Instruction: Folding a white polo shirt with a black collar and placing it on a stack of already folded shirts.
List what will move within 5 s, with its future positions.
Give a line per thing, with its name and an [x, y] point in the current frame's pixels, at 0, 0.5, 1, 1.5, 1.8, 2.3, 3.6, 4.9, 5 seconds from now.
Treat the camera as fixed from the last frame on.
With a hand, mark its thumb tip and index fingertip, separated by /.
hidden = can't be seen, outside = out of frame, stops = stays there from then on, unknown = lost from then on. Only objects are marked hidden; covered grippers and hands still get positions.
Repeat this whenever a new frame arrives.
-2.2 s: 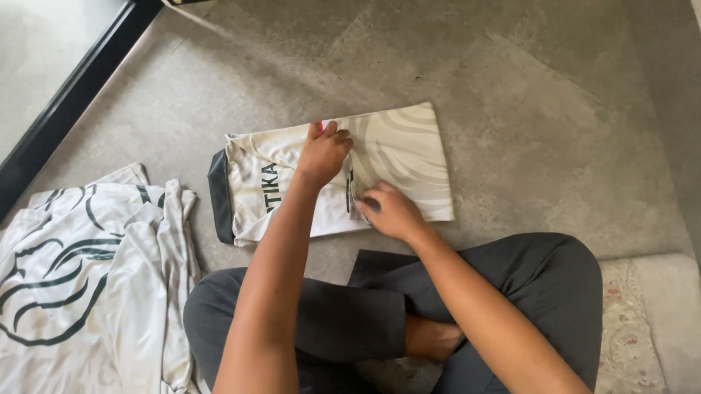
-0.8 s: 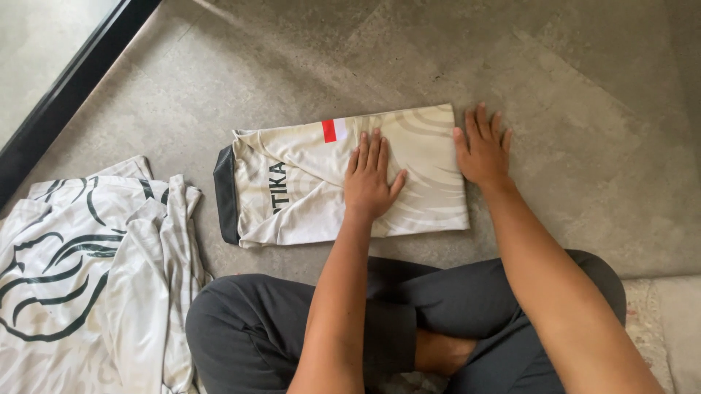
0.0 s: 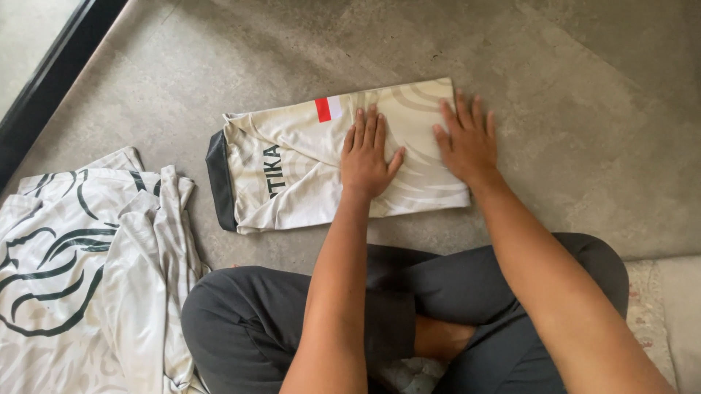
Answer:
white polo shirt with black collar: [340, 161] [342, 156] [344, 154] [346, 146] [349, 144] [349, 147] [360, 137] [324, 147] [336, 144]
left hand: [404, 151]/[380, 117] [406, 146]/[383, 114] [392, 149]/[384, 121] [391, 183]/[389, 167] [394, 202]/[380, 189] [380, 203]/[364, 199] [255, 159]/[247, 140] [277, 151]/[277, 149] [299, 172]/[303, 168]
right hand: [435, 129]/[442, 104] [430, 165]/[436, 183] [455, 145]/[470, 137] [460, 147]/[473, 130] [465, 141]/[477, 120] [465, 140]/[456, 125] [454, 119]/[439, 97] [350, 100]/[345, 75] [360, 103]/[357, 79]

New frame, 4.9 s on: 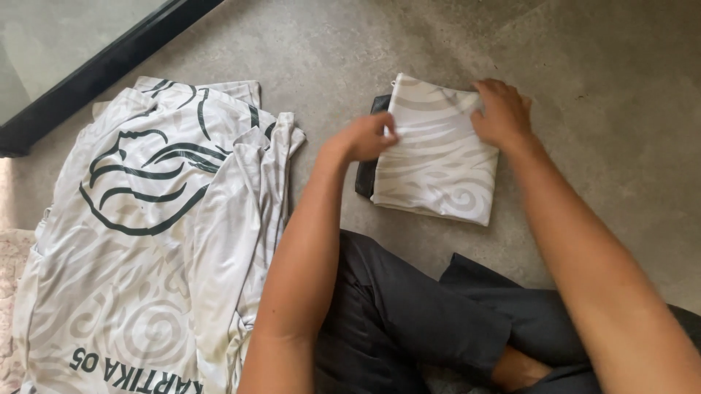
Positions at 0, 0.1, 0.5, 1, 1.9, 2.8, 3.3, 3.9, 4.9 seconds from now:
white polo shirt with black collar: [433, 150] [433, 149] [450, 177] [453, 178] [451, 187] stops
left hand: [396, 141]/[391, 138] [415, 168]/[411, 164] [419, 183]/[415, 164] [412, 151]/[406, 133] [398, 140]/[391, 131] [392, 138]/[387, 132] [393, 136]/[390, 129] [388, 136]/[385, 131] [454, 187]/[456, 156]
right hand: [472, 112]/[473, 87] [477, 119]/[480, 94] [503, 193]/[522, 179] [515, 165]/[530, 154] [515, 159]/[524, 158] [515, 161]/[529, 138] [515, 163]/[527, 136] [512, 164]/[530, 133] [466, 186]/[471, 156]

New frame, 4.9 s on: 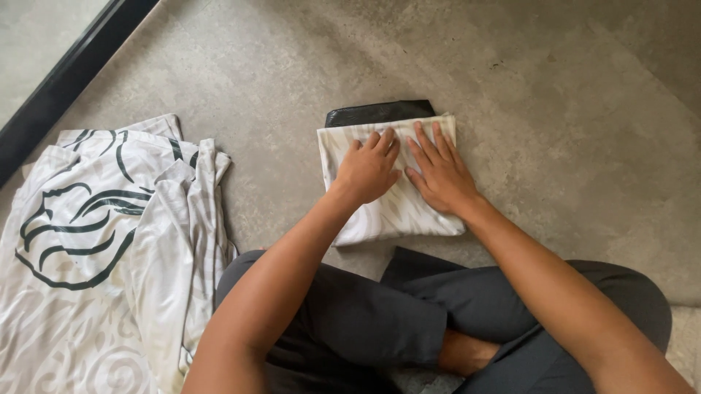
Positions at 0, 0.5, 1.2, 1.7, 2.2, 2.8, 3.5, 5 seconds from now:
white polo shirt with black collar: [390, 175] [396, 168] [412, 153] [410, 155] [410, 154] [416, 148] [422, 137] [428, 149]
left hand: [397, 174]/[394, 143] [400, 171]/[395, 136] [409, 216]/[403, 137] [406, 210]/[403, 135] unknown
right hand: [406, 171]/[408, 140] [417, 162]/[417, 134] [400, 177]/[411, 138] [404, 208]/[412, 141] [433, 220]/[424, 145] [440, 210]/[441, 140] [482, 196]/[500, 177] [491, 189]/[501, 185]

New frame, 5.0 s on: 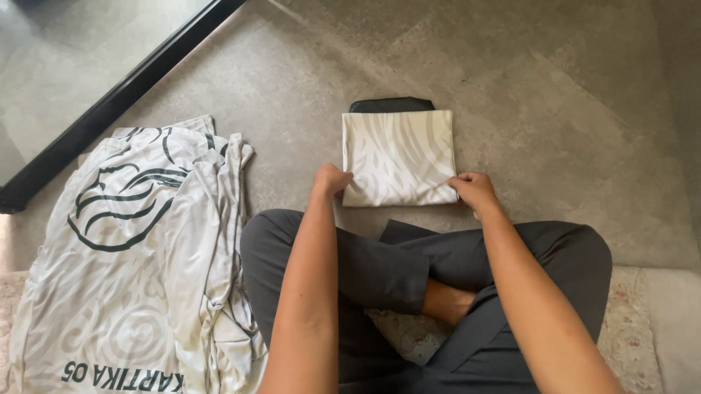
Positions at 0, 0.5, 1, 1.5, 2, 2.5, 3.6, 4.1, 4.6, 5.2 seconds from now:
white polo shirt with black collar: [399, 154] [398, 157] [396, 158] [396, 162] stops
left hand: [349, 176]/[340, 179] [349, 164]/[339, 171] [348, 156]/[340, 160] [352, 146]/[341, 153] [345, 146]/[340, 151] [348, 141]/[341, 127] [355, 148]/[354, 147] [353, 148]/[350, 147] [345, 153]/[348, 150] [392, 154]/[386, 149]
right hand: [448, 181]/[456, 182] [443, 167]/[457, 167] [444, 156]/[456, 156] [440, 150]/[455, 146] [445, 153]/[457, 146] [433, 148]/[436, 135] [430, 150]/[434, 143] stops

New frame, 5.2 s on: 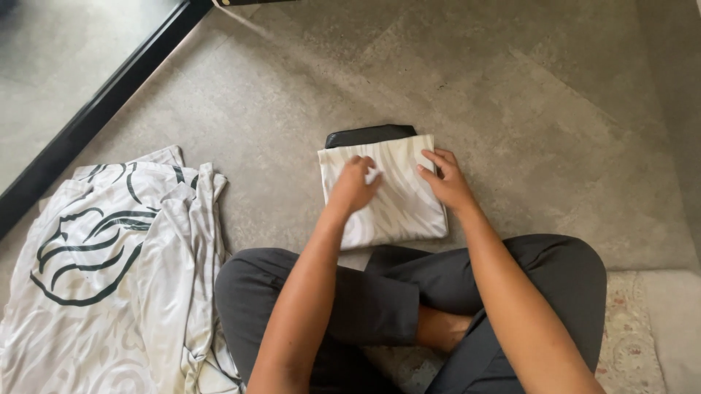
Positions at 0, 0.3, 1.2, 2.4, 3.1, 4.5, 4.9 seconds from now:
white polo shirt with black collar: [383, 188] [374, 187] [378, 184] [381, 183] [384, 182] [405, 178] [402, 190]
left hand: [379, 175]/[372, 169] [417, 163]/[402, 172] [399, 163]/[389, 177] [403, 160]/[395, 173] [411, 165]/[399, 165] [392, 165]/[393, 149] [383, 173]/[389, 155]
right hand: [416, 169]/[422, 153] [398, 204]/[396, 180] [421, 170]/[414, 132] [408, 167]/[409, 164] [418, 183]/[417, 164] [462, 133]/[459, 139] [439, 157]/[439, 143]

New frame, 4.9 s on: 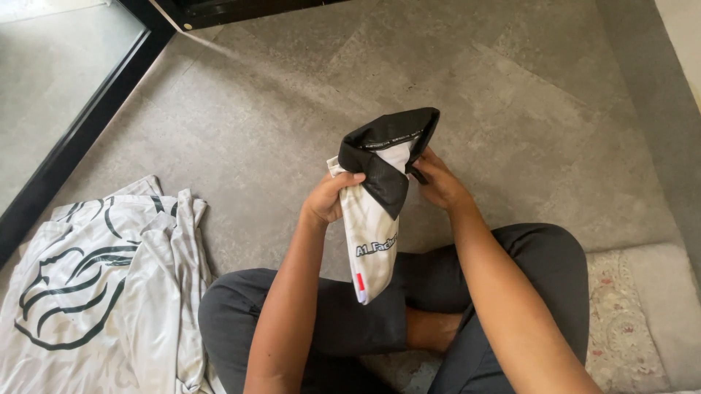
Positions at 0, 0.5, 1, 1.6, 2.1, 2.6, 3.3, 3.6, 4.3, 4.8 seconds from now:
white polo shirt with black collar: [378, 197] [381, 177] [380, 185] [373, 180] [369, 166] [370, 172] [376, 178] [368, 181] [358, 185] [348, 185]
left hand: [357, 182]/[362, 163] [337, 168]/[338, 154] [325, 160]/[303, 150] [326, 188]/[317, 182] [328, 199]/[316, 202] [330, 210]/[317, 198] [344, 208]/[339, 207] [337, 213]/[327, 210] [366, 185]/[358, 165] [368, 175]/[362, 158]
right hand: [409, 161]/[409, 146] [416, 154]/[420, 143] [413, 153]/[439, 140] [411, 179]/[419, 167] [414, 193]/[428, 191] [430, 200]/[440, 178] [431, 210]/[433, 202] [424, 210]/[433, 203] [397, 218]/[408, 190] [384, 176]/[393, 164]

